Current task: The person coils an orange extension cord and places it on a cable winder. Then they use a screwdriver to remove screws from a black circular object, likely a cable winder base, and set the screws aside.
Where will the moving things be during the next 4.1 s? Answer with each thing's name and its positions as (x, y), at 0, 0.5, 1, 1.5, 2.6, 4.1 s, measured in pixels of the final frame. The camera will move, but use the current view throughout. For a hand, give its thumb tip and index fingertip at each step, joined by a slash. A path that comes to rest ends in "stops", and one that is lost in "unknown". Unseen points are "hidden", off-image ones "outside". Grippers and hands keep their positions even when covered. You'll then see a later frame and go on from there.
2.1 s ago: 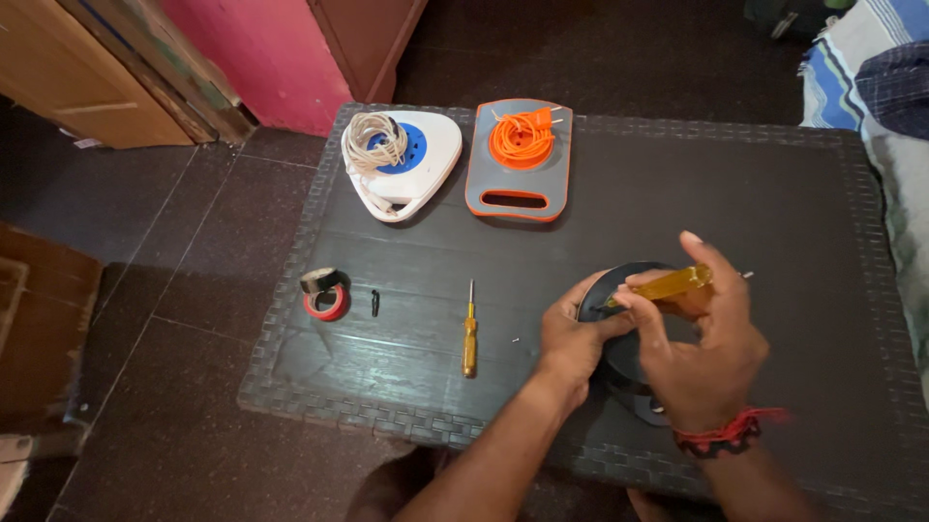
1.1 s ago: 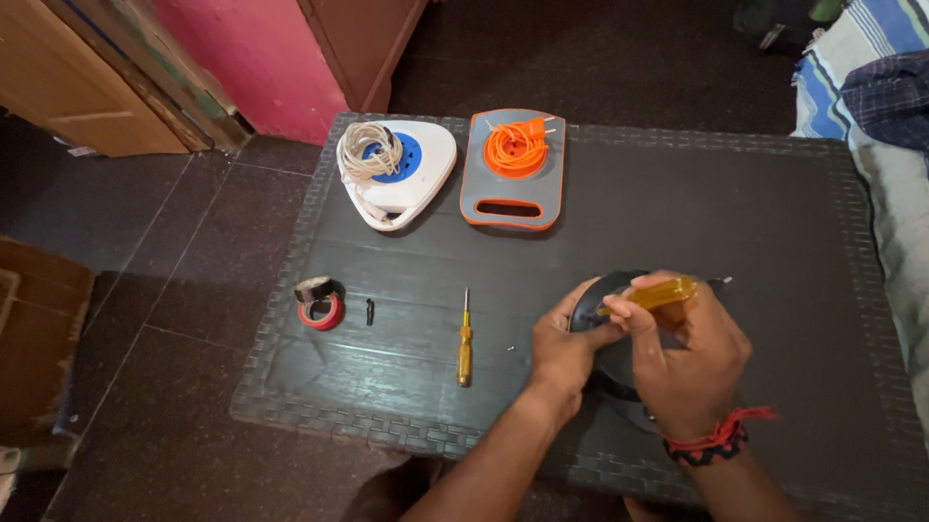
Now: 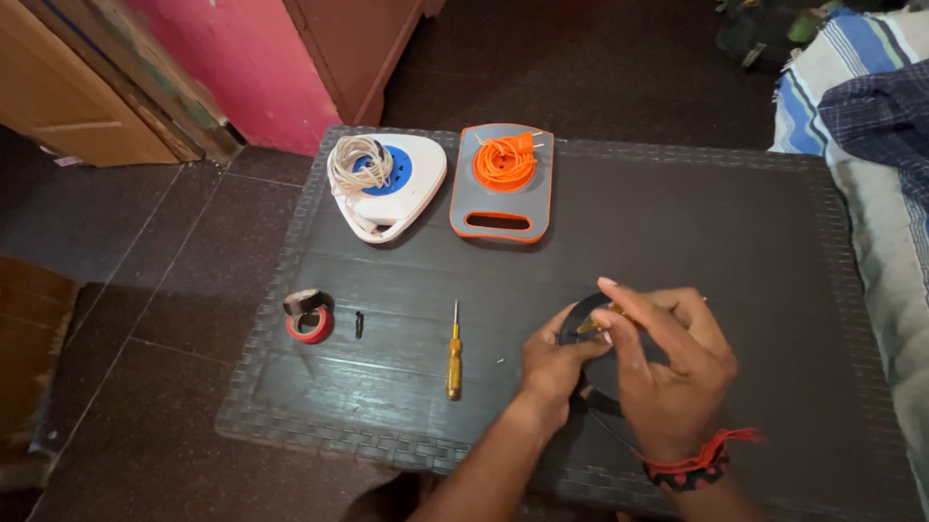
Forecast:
long yellow screwdriver: (599, 320) (609, 313) (607, 314) (609, 313) (617, 305) (617, 299)
right hand: (602, 310)/(612, 278) (625, 301)/(608, 277) (620, 295)/(614, 261) (618, 301)/(623, 263) (634, 290)/(620, 266) (618, 304)/(629, 261)

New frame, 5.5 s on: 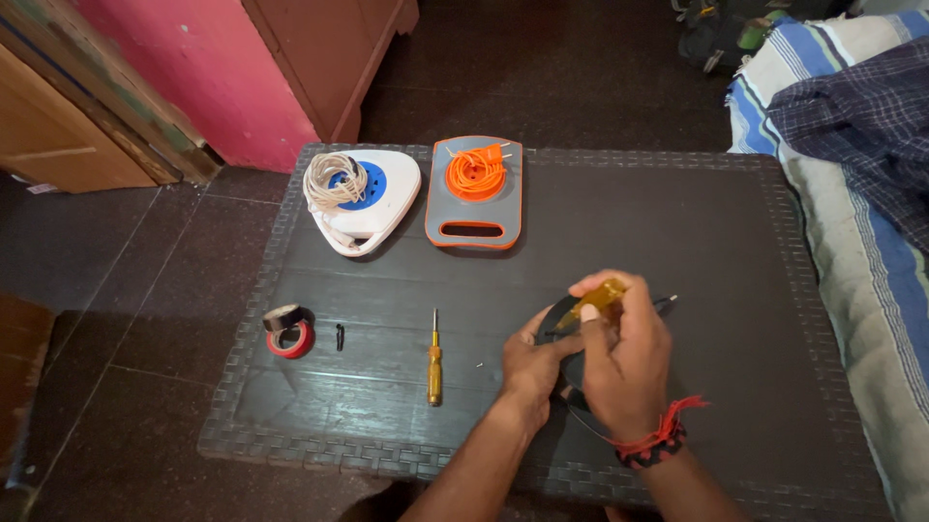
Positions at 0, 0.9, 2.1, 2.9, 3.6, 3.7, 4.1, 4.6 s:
black round cable reel: (595, 354) (595, 355) (598, 354) (597, 358) (596, 360) (602, 366) (598, 353) (616, 376)
long yellow screwdriver: (589, 304) (577, 306) (584, 296) (578, 303) (631, 301) (658, 304) (703, 313) (701, 306)
left hand: (585, 336)/(574, 304) (581, 335)/(571, 306) (586, 334)/(575, 305) (584, 335)/(574, 303) (594, 329)/(554, 310) (604, 333)/(545, 308) (586, 327)/(558, 326) (602, 348)/(585, 337)
right hand: (592, 307)/(588, 286) (588, 300)/(580, 257) (584, 301)/(585, 268) (566, 309)/(578, 271) (624, 288)/(618, 282) (676, 280)/(663, 273) (734, 295)/(728, 279) (694, 295)/(754, 255)

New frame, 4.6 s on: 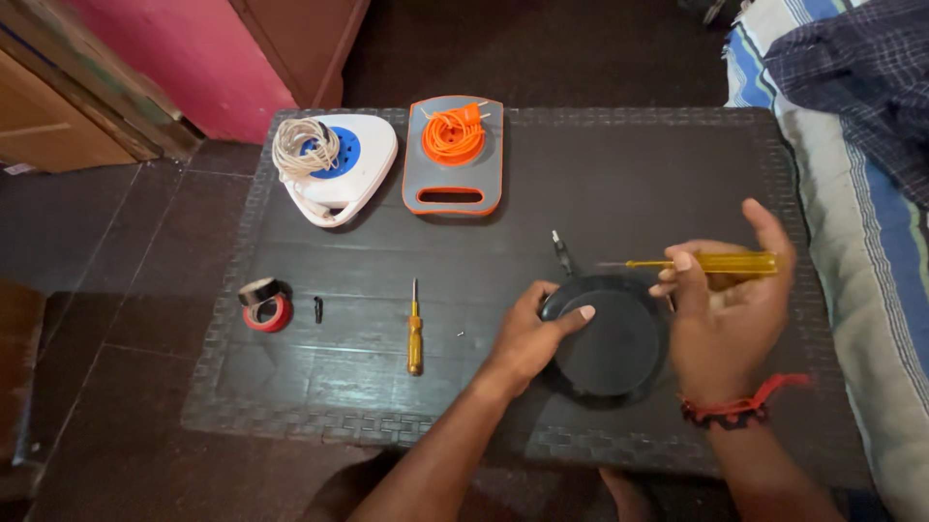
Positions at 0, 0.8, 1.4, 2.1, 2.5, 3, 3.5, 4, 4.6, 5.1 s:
black round cable reel: (604, 338) (596, 326) (597, 323) (588, 322) (588, 322) (588, 322) (588, 322) (588, 322) (593, 328) (595, 329)
long yellow screwdriver: (690, 262) (575, 270) (480, 271) (412, 282) (368, 300) (389, 303) (384, 304) (452, 303) (467, 302) (467, 302)
short amber screwdriver: (415, 328) (415, 328) (415, 328) (415, 328) (415, 328) (415, 328) (419, 322) (484, 321) (637, 265) (621, 272)
left hand: (590, 310)/(573, 300) (593, 327)/(584, 279) (586, 314)/(563, 273) (525, 313)/(512, 315) (489, 338)/(483, 322) (434, 287)/(432, 283) (429, 318)/(415, 314) (473, 290)/(479, 301) (577, 344)/(529, 288) (591, 339)/(571, 287)
right hand: (682, 251)/(747, 206) (593, 279)/(617, 239) (562, 280)/(562, 264) (533, 305)/(507, 278) (499, 311)/(481, 281) (482, 335)/(483, 311) (476, 341)/(465, 292) (504, 341)/(492, 284) (642, 257)/(663, 231) (612, 266)/(656, 231)

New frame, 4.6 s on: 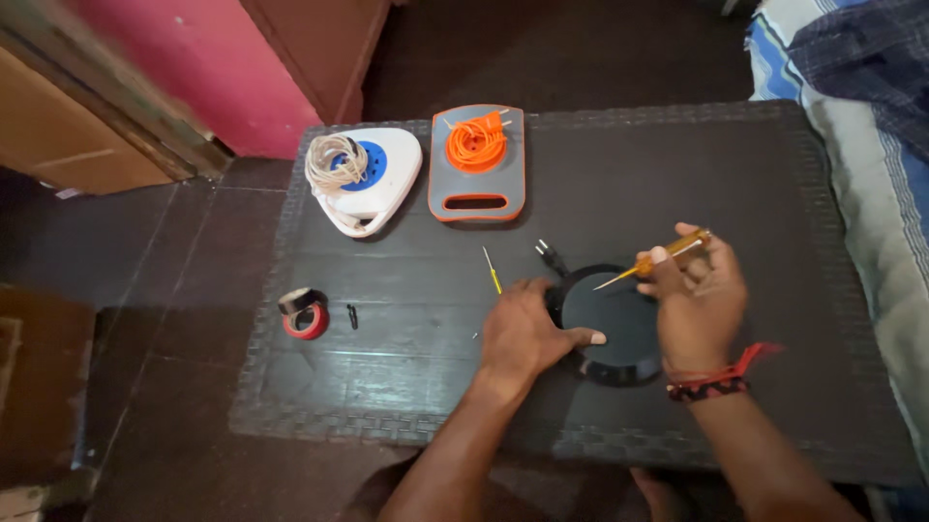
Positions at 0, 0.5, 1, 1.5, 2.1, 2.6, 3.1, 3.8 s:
black round cable reel: (613, 323) (615, 325) (612, 319) (607, 309) (604, 307) (606, 308) (613, 307) (613, 304)
short amber screwdriver: (655, 260) (637, 265) (604, 274) (568, 287) (554, 301) (560, 291) (573, 281) (571, 279)
left hand: (597, 340)/(548, 287) (612, 335)/(590, 285) (608, 327)/(591, 284) (599, 322)/(579, 277) (599, 318)/(580, 280) (596, 314)/(578, 275) (604, 313)/(583, 277) (604, 317)/(585, 275)
right hand: (660, 252)/(680, 226) (629, 261)/(673, 226) (586, 276)/(614, 241) (561, 286)/(575, 258) (564, 290)/(568, 260) (574, 281)/(561, 251) (595, 267)/(581, 245) (589, 269)/(581, 241)

